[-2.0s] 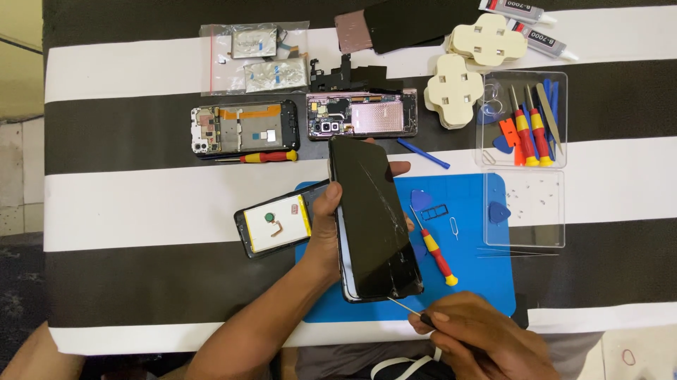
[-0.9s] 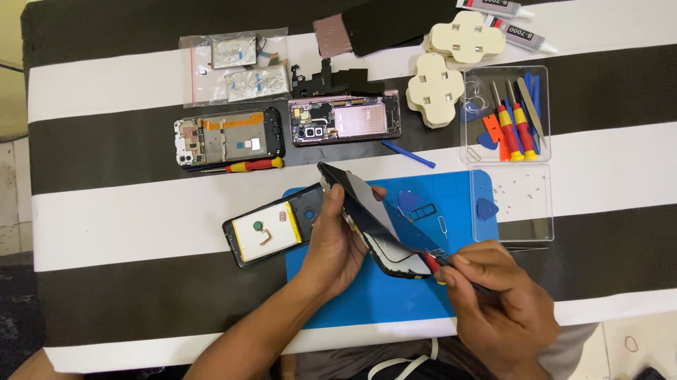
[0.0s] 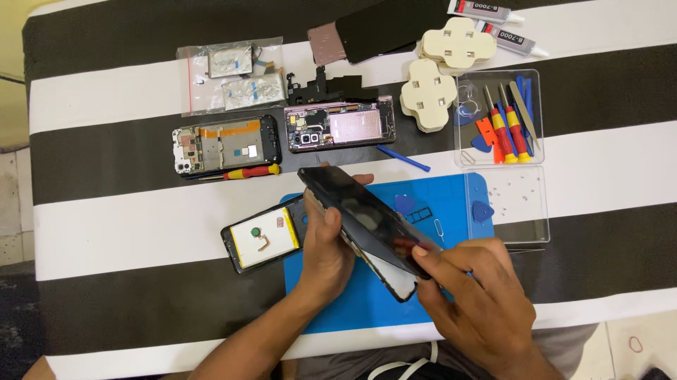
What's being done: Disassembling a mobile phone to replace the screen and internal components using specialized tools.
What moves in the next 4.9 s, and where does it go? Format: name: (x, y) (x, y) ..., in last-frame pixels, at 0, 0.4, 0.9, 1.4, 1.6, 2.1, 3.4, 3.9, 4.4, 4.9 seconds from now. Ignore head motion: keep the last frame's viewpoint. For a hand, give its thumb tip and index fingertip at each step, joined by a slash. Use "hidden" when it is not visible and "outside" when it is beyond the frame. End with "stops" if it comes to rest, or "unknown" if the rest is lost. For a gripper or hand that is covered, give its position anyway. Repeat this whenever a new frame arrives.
phone frame with backlight sheet: (362, 239) (359, 240) (360, 244) (368, 242) (361, 239) (342, 245) (339, 222) (336, 209) (342, 210) (423, 199)
cracked black phone screen: (370, 222) (371, 222) (375, 222) (378, 224) (369, 229) (351, 239) (350, 215) (345, 200) (356, 201) hidden
thin black-handled screwdriver: hidden hidden hidden hidden hidden (427, 322) (407, 287) (404, 264) (419, 265) hidden
left hand: (336, 208)/(332, 166) (328, 211)/(335, 163) (330, 215)/(344, 168) (351, 227)/(365, 175) (335, 226)/(376, 185) (313, 237)/(366, 182) (326, 218)/(359, 171) (334, 210)/(342, 160) (350, 222)/(340, 156) (436, 230)/(377, 139)
right hand: (426, 264)/(418, 250) (424, 267)/(414, 258) (433, 268)/(421, 260) (426, 282)/(417, 266) (405, 312)/(412, 290) (433, 339)/(434, 315) (409, 300)/(412, 284) (405, 272)/(412, 273) (430, 272)/(419, 258) (435, 245)/(434, 224)

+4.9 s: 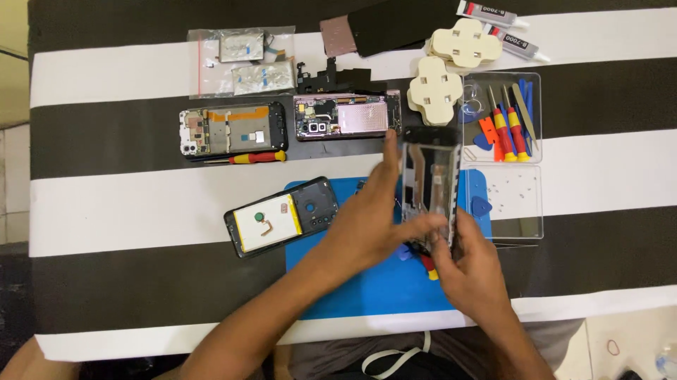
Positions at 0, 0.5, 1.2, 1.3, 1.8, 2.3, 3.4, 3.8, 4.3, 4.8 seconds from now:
phone frame with backlight sheet: (429, 190) (447, 189) (464, 190) (468, 194) (468, 202) (419, 209) (377, 206) (359, 203) (354, 200) (347, 202)
small phone circuit board: (361, 188) (380, 208) (382, 248) (384, 251) (382, 262) (364, 273) (354, 261) stops
left hand: (444, 218)/(389, 129) (368, 213)/(385, 191) (384, 245)/(391, 200) (386, 251)/(391, 208) (375, 265)/(380, 233) (355, 270)/(347, 229) (384, 203)/(366, 150) (369, 199)/(381, 167) (362, 192)/(370, 163) (352, 193)/(359, 160)
right hand: (436, 237)/(436, 217) (445, 231)/(447, 204) (467, 234)/(462, 196) (471, 238)/(467, 198) (472, 248)/(461, 215) (425, 246)/(421, 221) (369, 281)/(389, 203) (372, 271)/(373, 207) (387, 262)/(386, 232) (423, 251)/(420, 244)

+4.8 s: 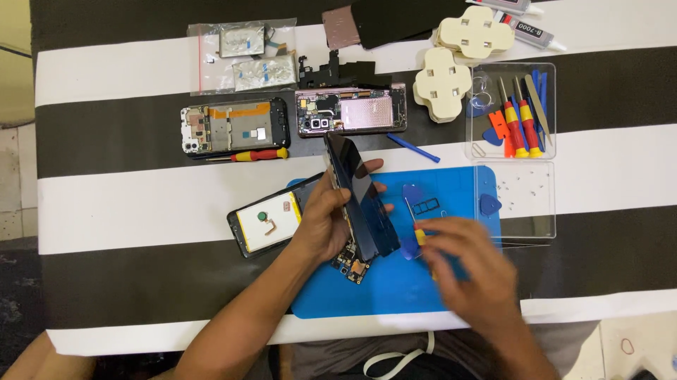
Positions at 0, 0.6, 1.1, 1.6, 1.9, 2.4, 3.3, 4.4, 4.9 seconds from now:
cracked black phone screen: (362, 194) (356, 188) (356, 189) (357, 190) (356, 189) (356, 190) (356, 189) (353, 193) (343, 194)
thin black-handled screwdriver: (440, 247) (431, 261) (411, 259) (405, 262) (402, 265) (402, 273) (403, 267) (414, 264) (404, 263)
left hand: (353, 192)/(361, 156) (336, 181)/(360, 149) (336, 182)/(365, 153) (338, 184)/(366, 153) (339, 184)/(364, 153) (339, 183)/(360, 152) (340, 183)/(366, 155) (330, 183)/(372, 152) (320, 179)/(389, 166)
right hand: (425, 252)/(422, 244) (429, 268)/(425, 261) (416, 263)/(412, 253) (410, 270)/(408, 257) (404, 274)/(405, 260) (394, 280)/(395, 261) (396, 276)/(397, 264) (403, 266)/(399, 262) (398, 268)/(393, 265)

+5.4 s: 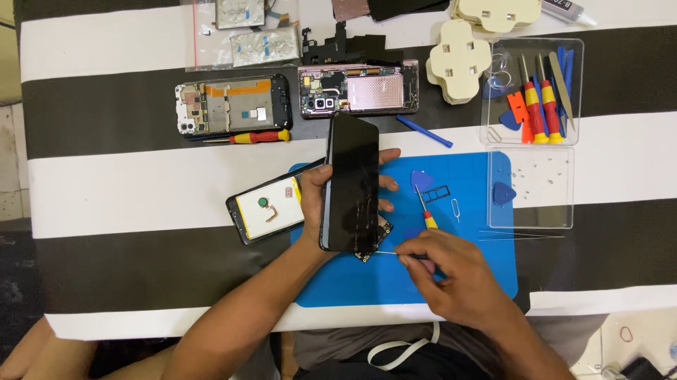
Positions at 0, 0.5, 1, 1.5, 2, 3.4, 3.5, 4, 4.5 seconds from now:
phone frame with backlight sheet: (346, 185) (346, 184) (349, 185) (350, 185) (349, 185) (348, 191) (349, 191) (355, 182) (363, 181)
cracked black phone screen: (353, 184) (351, 182) (355, 183) (355, 183) (357, 184) (367, 181) (367, 178) (375, 167) (391, 151)
thin black-handled screwdriver: (411, 255) (405, 260) (399, 265) (392, 262) (388, 264) (410, 259) (417, 258) (433, 236) (454, 227)
left hand: (333, 168)/(396, 154) (327, 163)/(376, 144) (332, 166)/(392, 151) (330, 164)/(391, 154) (332, 169)/(388, 150) (339, 175)/(365, 139) (340, 176)/(366, 147) (370, 183)/(352, 136) (374, 182)/(341, 133)
right hand: (400, 260)/(395, 257) (403, 274)/(403, 265) (395, 272)/(395, 258) (385, 266)/(382, 259) (385, 269)/(380, 261) (396, 257)/(404, 247) (401, 256)/(411, 246) (419, 233)/(426, 225) (439, 219)/(445, 216)

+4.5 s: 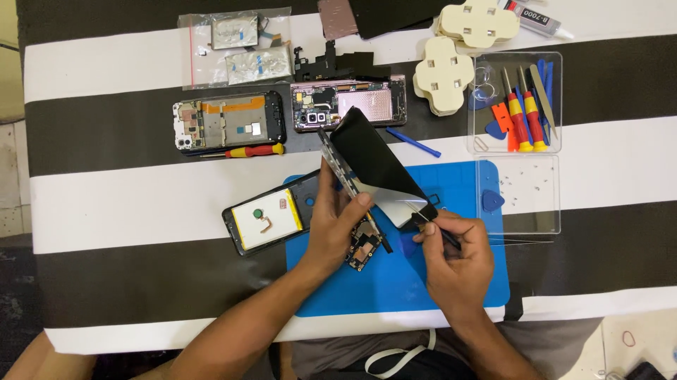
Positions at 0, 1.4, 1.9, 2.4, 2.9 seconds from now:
phone frame with backlight sheet: (354, 192) (342, 195) (336, 190) (338, 193) (330, 189)
cracked black phone screen: (381, 163) (389, 165) (386, 166) (389, 168) (435, 152)
thin black-handled screwdriver: (444, 234) (468, 220) (466, 220) stops
red and yellow screwdriver: (421, 236) (421, 236) (421, 236) (434, 240) (428, 239)
left hand: (365, 193)/(333, 146) (342, 218)/(352, 165) (339, 219)/(354, 168) (329, 218)/(355, 143) (331, 206)/(347, 135)
right hand: (430, 227)/(436, 224) (463, 214)/(462, 212) (406, 197)/(426, 155) (393, 202)/(413, 156) (467, 175)/(456, 165)

